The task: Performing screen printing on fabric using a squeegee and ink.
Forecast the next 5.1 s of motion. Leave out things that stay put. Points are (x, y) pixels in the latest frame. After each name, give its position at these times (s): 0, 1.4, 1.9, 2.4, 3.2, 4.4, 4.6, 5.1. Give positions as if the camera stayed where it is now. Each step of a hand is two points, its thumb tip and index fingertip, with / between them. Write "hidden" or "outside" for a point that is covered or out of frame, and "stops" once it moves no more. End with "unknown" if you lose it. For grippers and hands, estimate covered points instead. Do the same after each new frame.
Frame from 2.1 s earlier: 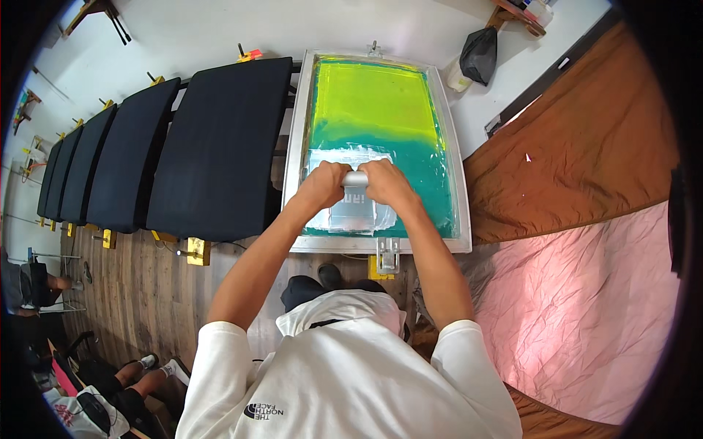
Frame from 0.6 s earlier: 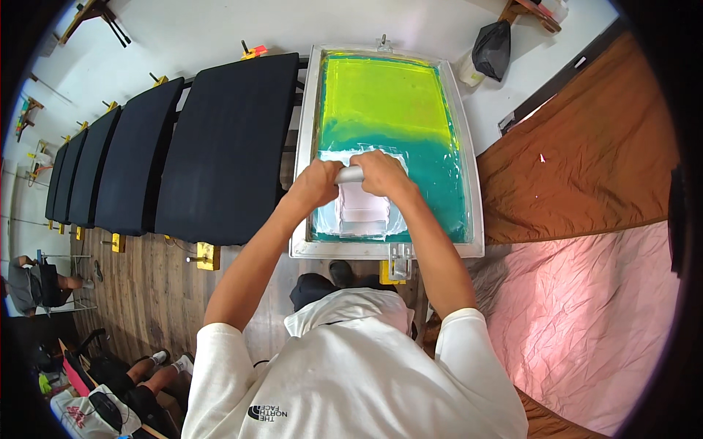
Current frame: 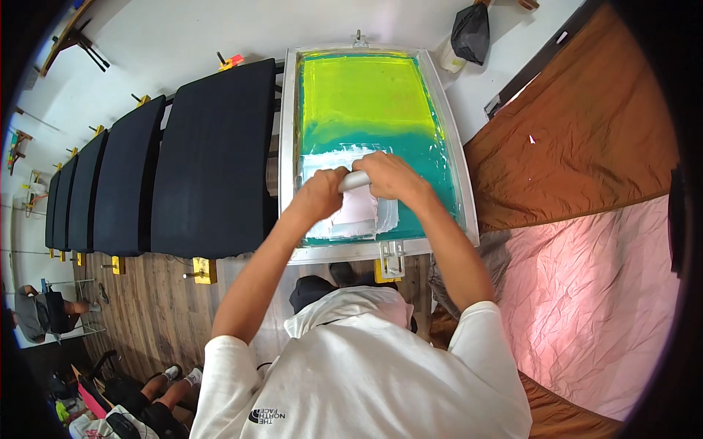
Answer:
metal-handled squeegee: (354, 182) (352, 182) (355, 238) (346, 168) (354, 198) (350, 189) (351, 226) (354, 203)
left hand: (339, 192)/(345, 176) (331, 190)/(340, 180) (334, 249)/(347, 225) (323, 177)/(334, 168) (333, 204)/(341, 192) (331, 194)/(342, 183) (330, 237)/(343, 219) (336, 209)/(346, 199)
right hand: (378, 184)/(362, 177) (372, 185)/(356, 174) (376, 239)/(360, 225) (366, 176)/(354, 167) (371, 208)/(360, 194) (371, 194)/(358, 182) (368, 229)/(358, 217) (373, 206)/(356, 192)

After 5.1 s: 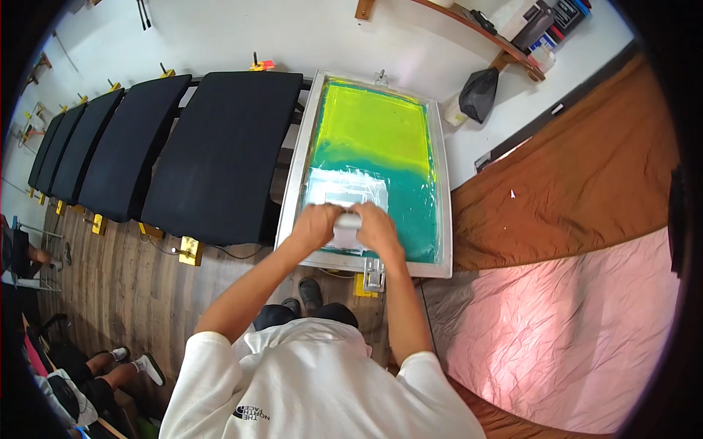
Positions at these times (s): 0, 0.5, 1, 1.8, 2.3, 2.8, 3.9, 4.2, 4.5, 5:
metal-handled squeegee: (348, 219) (350, 192) (348, 193) (347, 232) (344, 219) (346, 192) (349, 214) (346, 227) (347, 229) (342, 253)
left hand: (331, 222)/(342, 215) (331, 195)/(336, 191) (328, 195)/(338, 188) (328, 232)/(334, 227) (325, 223)/(341, 213) (329, 193)/(337, 188) (327, 216)/(340, 207) (325, 229)/(337, 219) (325, 231)/(339, 223) (330, 270)/(337, 239)
right hand: (364, 226)/(351, 211) (365, 200)/(353, 190) (363, 204)/(354, 192) (364, 242)/(356, 229) (360, 229)/(354, 215) (361, 201)/(356, 192) (365, 228)/(354, 212) (362, 241)/(353, 224) (363, 244)/(354, 225) (356, 268)/(349, 242)

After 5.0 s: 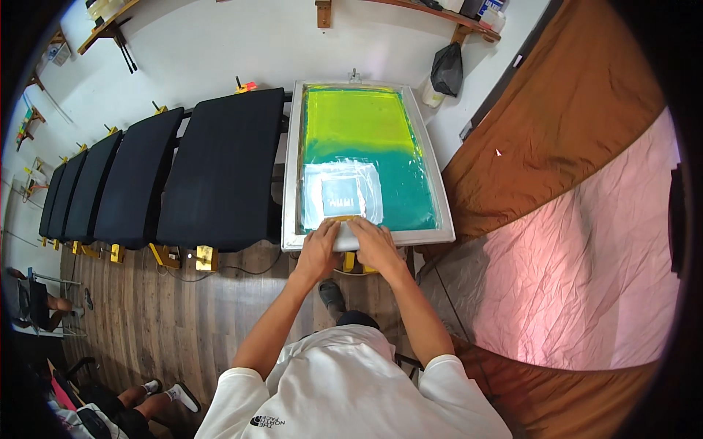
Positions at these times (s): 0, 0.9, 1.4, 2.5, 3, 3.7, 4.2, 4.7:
metal-handled squeegee: (346, 235) (340, 248) stops
left hand: (338, 253)/(338, 222) (284, 208)/(284, 225) (282, 204)/(283, 220) (281, 202)/(282, 219) (282, 201)/(280, 218) (281, 201)/(278, 218) (280, 202)/(279, 219) (281, 203)/(284, 223)
right hand: (362, 247)/(351, 223) (446, 205)/(446, 215) (448, 202)/(444, 215) (450, 198)/(445, 214) (452, 198)/(448, 215) stops

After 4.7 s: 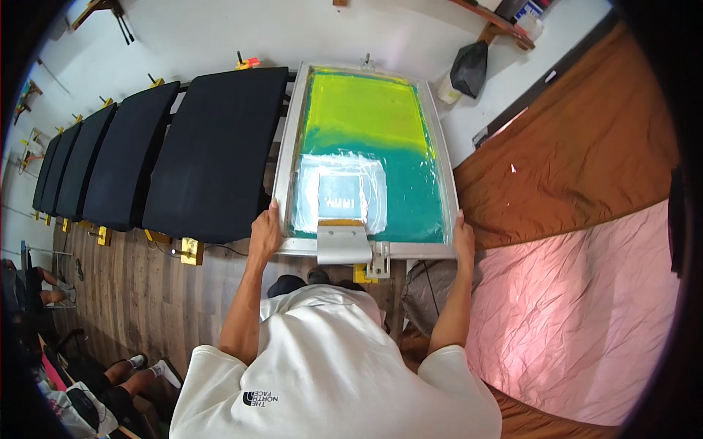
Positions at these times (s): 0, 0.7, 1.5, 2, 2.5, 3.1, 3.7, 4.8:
aluminium printing screen with green and yellow mesh: (367, 154) (330, 140) (216, 134) (222, 140) (221, 139) (224, 142) (230, 145) (234, 146)
left hand: (274, 201)/(276, 219) (209, 178)/(218, 201) (133, 188)/(144, 202) (140, 198)/(152, 211) (140, 201)/(152, 209) (146, 203)/(157, 219) (153, 206)/(163, 222) (158, 208)/(159, 209)
right hand: (461, 212)/(455, 226) (450, 226)/(442, 238) (304, 186)/(310, 198) (311, 202)/(319, 211) (308, 203)/(317, 208) (309, 209)/(316, 216) (314, 213)/(318, 222) (311, 211)/(326, 220)

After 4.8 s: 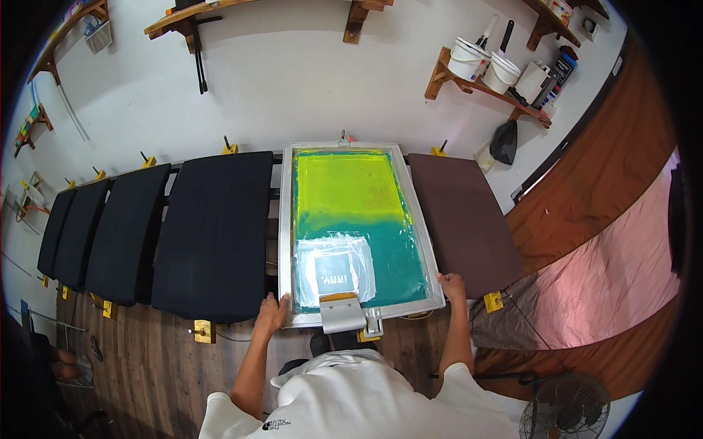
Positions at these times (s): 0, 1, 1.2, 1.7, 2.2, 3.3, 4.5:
metal-handled squeegee: (342, 313) (336, 302) (337, 299) (333, 280) (334, 265) (348, 296) (336, 266)
left hand: (285, 294)/(273, 295) (320, 311)/(328, 301) (323, 310)/(325, 301) (318, 292)/(327, 276) (320, 275)/(328, 265) (336, 311)/(340, 301) (321, 278)/(330, 266)
right hand: (435, 275)/(443, 279) (350, 304)/(345, 301) (352, 304)/(346, 300) (349, 287)/(341, 275) (350, 272)/(343, 265) (363, 308)/(356, 298) (353, 278)/(346, 267)

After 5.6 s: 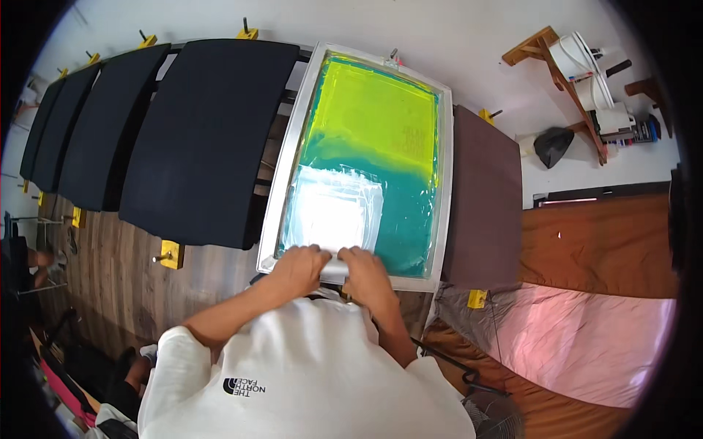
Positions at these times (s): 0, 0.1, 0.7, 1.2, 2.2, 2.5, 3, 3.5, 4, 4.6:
metal-handled squeegee: (334, 266) (337, 252) (335, 268) (334, 236) (334, 257) (340, 215) (336, 224) (330, 268) (330, 254) (335, 232)
left hand: (310, 275)/(324, 259) (313, 257)/(326, 242) (314, 275)/(323, 261) (314, 244)/(329, 226) (312, 262)/(326, 249) (319, 217)/(333, 206) (315, 226)/(329, 217) (305, 277)/(327, 254) (305, 263)/(326, 240) (311, 239)/(331, 220)
right hand: (354, 275)/(345, 256) (354, 258)/(345, 242) (351, 277)/(342, 255) (351, 249)/(343, 228) (351, 266)/(340, 249) (356, 223)/(349, 208) (352, 233)/(344, 218) (346, 276)/(337, 259) (346, 262)/(338, 245) (352, 247)/(345, 224)

